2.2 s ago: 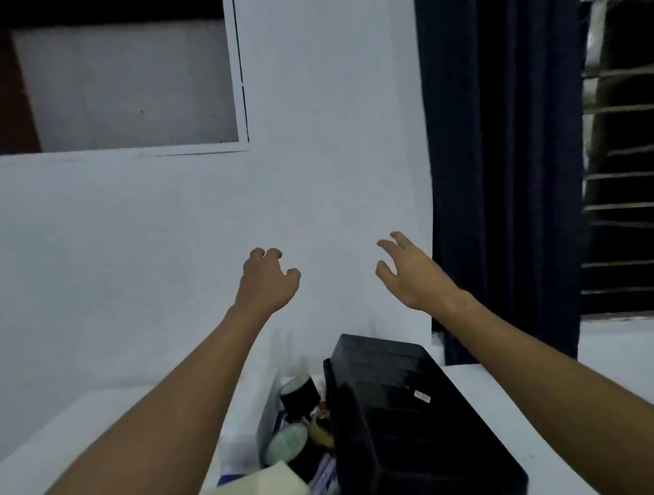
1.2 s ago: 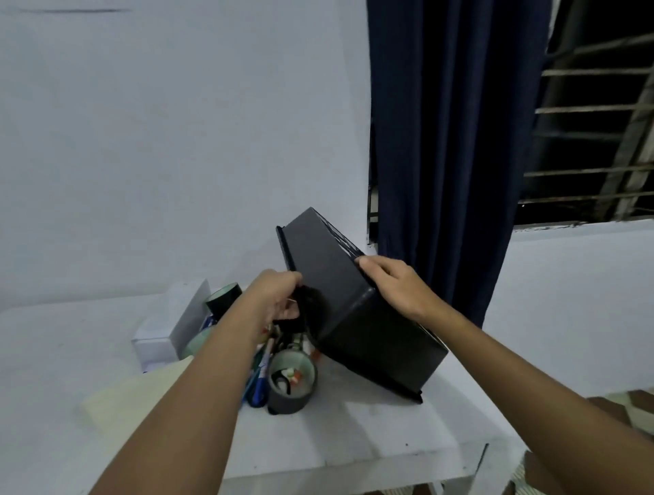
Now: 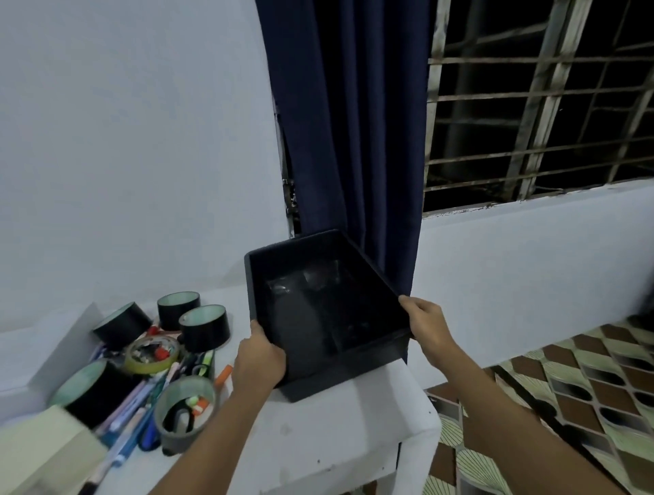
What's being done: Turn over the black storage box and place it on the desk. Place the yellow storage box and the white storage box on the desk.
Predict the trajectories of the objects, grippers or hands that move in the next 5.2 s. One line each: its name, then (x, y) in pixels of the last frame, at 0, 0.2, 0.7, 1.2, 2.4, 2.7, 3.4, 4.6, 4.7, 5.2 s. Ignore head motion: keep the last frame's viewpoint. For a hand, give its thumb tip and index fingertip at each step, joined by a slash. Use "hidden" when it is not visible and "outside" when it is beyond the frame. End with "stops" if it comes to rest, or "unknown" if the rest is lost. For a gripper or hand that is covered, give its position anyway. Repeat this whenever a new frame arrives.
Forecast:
black storage box: (325, 311) (323, 313) (314, 307) (343, 311) stops
yellow storage box: (46, 454) (46, 454) (46, 454) (46, 454) outside outside (196, 233) (211, 275) (212, 275) (204, 273)
left hand: (262, 348)/(254, 323) (265, 343)/(249, 314) (264, 334)/(249, 310) (193, 297)/(185, 292) outside outside (161, 200)/(162, 210) (194, 271)/(189, 251) (195, 270)/(189, 251) (157, 261)/(160, 253)
right hand: (401, 299)/(393, 309) (401, 306)/(391, 320) (395, 300)/(389, 305) (277, 283)/(278, 273) outside outside (209, 241)/(212, 235) (231, 272)/(228, 275) (231, 273)/(228, 275) (207, 259)/(210, 259)

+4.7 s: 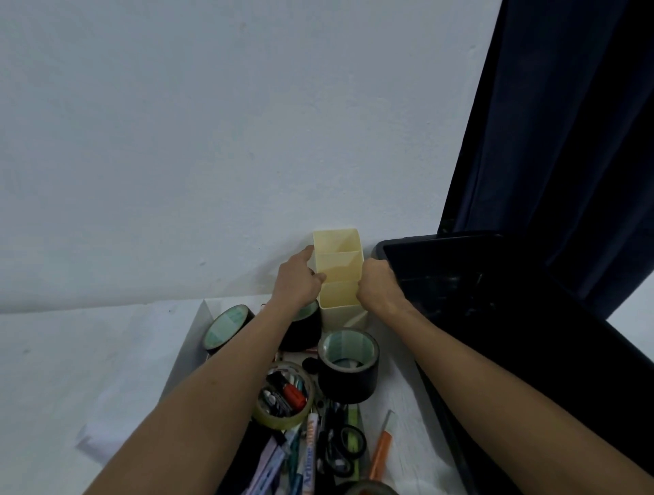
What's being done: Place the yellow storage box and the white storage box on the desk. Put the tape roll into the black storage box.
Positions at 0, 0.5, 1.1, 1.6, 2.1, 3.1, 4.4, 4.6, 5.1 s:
white storage box: (146, 378) (146, 378) (156, 390) (120, 263) (215, 246) (215, 259) (221, 257) stops
black tape roll: (230, 330) (230, 330) (230, 330) (230, 330) (230, 330) (230, 330) (242, 330) (238, 314) (400, 260)
black tape roll: (304, 327) (304, 327) (304, 327) (304, 327) (304, 327) (304, 327) (289, 321) (290, 303) (459, 268)
left hand: (325, 273)/(315, 243) (286, 260)/(285, 246) (189, 348)/(137, 325) (111, 257)/(75, 226) (165, 215)/(173, 206) (191, 265)/(188, 216) (234, 342)/(228, 343) (229, 326)/(215, 332) (406, 278)/(406, 273)
right hand: (371, 282)/(364, 283) (348, 263)/(349, 262) (209, 327)/(206, 317) (198, 263)/(199, 261) (239, 205)/(231, 219) (232, 268)/(235, 239) (291, 331)/(296, 321) (298, 313)/(303, 310) (477, 286)/(461, 260)

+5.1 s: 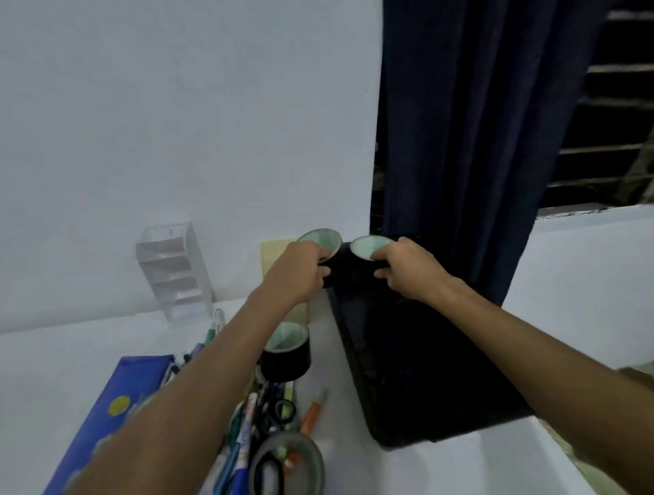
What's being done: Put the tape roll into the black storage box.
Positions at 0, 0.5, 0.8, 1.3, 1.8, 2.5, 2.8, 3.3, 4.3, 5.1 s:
black tape roll: (321, 255) (384, 269) (380, 269) stops
black tape roll: (370, 259) (426, 271) (417, 268) stops
black tape roll: (285, 351) (285, 351) (285, 351) (285, 351) (285, 351) (285, 351) (285, 351) (285, 351) (344, 273) (433, 294)
black tape roll: (169, 420) (169, 420) (169, 420) (169, 420) (169, 420) (169, 420) (169, 420) (210, 368) (288, 272) (390, 296)
left hand: (324, 269)/(326, 266) (386, 280)/(382, 266) (384, 279)/(384, 271) (384, 283)/(378, 268) (381, 287)/(372, 279) (383, 284)/(357, 267) (385, 289)/(351, 265) (245, 320)/(233, 308) (287, 282)/(286, 286) (389, 310)/(390, 312)
right hand: (379, 271)/(369, 252) (437, 285)/(421, 274) (429, 282)/(415, 277) (423, 285)/(418, 274) (422, 286)/(417, 274) (414, 307)/(423, 261) (423, 304)/(423, 260) (297, 317)/(284, 299) (355, 287)/(349, 274) (447, 316)/(437, 318)

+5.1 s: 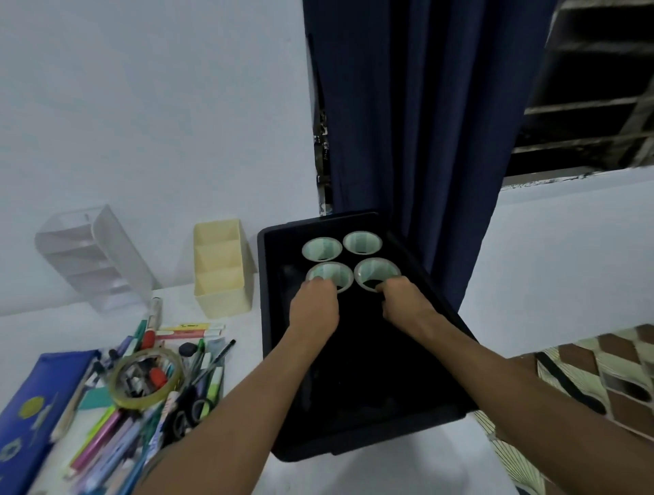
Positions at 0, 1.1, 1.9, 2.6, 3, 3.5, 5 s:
yellowish tape roll: (146, 378) (146, 378) (145, 375) (293, 296) (356, 356) (386, 377) (419, 378)
clear grayish tape roll: (182, 487) (182, 487) (184, 468) (375, 298) (391, 322) (396, 318) (400, 320)
left hand: (326, 298)/(327, 300) (179, 342)/(186, 328) (115, 405)/(139, 397) (280, 314)/(291, 304) (333, 360)/(340, 363) (361, 379)/(370, 381) (357, 353)/(365, 340)
right hand: (390, 303)/(380, 304) (217, 356)/(225, 349) (174, 435)/(179, 428) (394, 287)/(403, 305) (415, 311)/(418, 321) (423, 310)/(420, 312) (410, 308)/(406, 308)

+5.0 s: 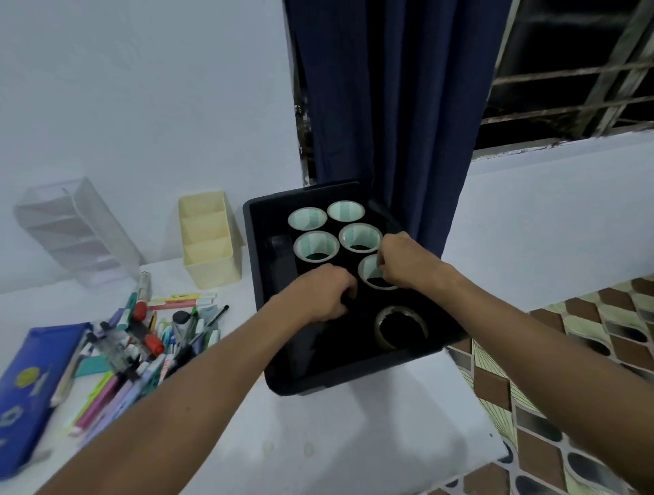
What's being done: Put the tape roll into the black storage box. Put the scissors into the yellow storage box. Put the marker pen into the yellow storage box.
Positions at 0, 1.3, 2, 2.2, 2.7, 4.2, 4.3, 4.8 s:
large black-handled scissors: hidden (196, 434) (98, 316) (74, 263) (138, 160) (161, 208) stops
small black-handled scissors: hidden (180, 368) (173, 288) (190, 255) (195, 181) (198, 205) stops
left hand: (342, 308)/(349, 297) (165, 467)/(164, 444) (37, 264)/(66, 252) outside/(21, 183) (91, 119)/(108, 126) (129, 267)/(141, 251) (134, 281)/(145, 265) (96, 354)/(107, 343)
right hand: (389, 264)/(386, 266) (176, 394)/(185, 359) (156, 261)/(176, 277) (183, 232)/(193, 247) (188, 161)/(199, 180) (189, 277)/(184, 274) (201, 283)/(195, 280) (145, 350)/(151, 343)

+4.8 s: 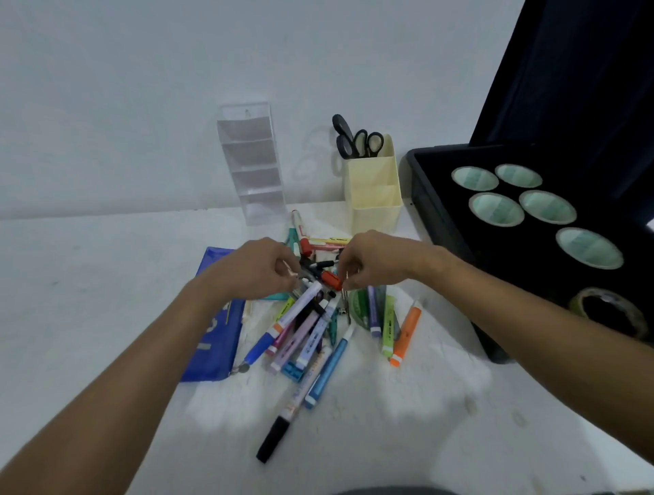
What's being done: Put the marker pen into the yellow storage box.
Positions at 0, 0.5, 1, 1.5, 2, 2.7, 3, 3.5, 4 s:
blue-capped marker pen: (281, 325) (287, 323) (282, 325) (280, 327) (277, 317) (354, 135) (358, 158) (356, 168) (354, 176)
black-capped marker pen: (293, 404) (293, 404) (291, 403) (293, 400) (319, 347) (387, 149) (376, 161) (368, 169) (363, 176)
left hand: (297, 281)/(300, 273) (306, 315)/(300, 304) (298, 318)/(301, 308) (297, 319)/(300, 306) (293, 309)/(293, 290) (355, 125)/(356, 108) (363, 147)/(364, 147) (355, 161)/(360, 162) (339, 170)/(347, 162)
right hand: (341, 286)/(341, 280) (334, 355)/(322, 346) (323, 370)/(311, 355) (326, 366)/(310, 350) (342, 323)/(331, 311) (401, 134)/(390, 125) (392, 148)/(377, 147) (375, 164)/(360, 161) (372, 170)/(367, 155)

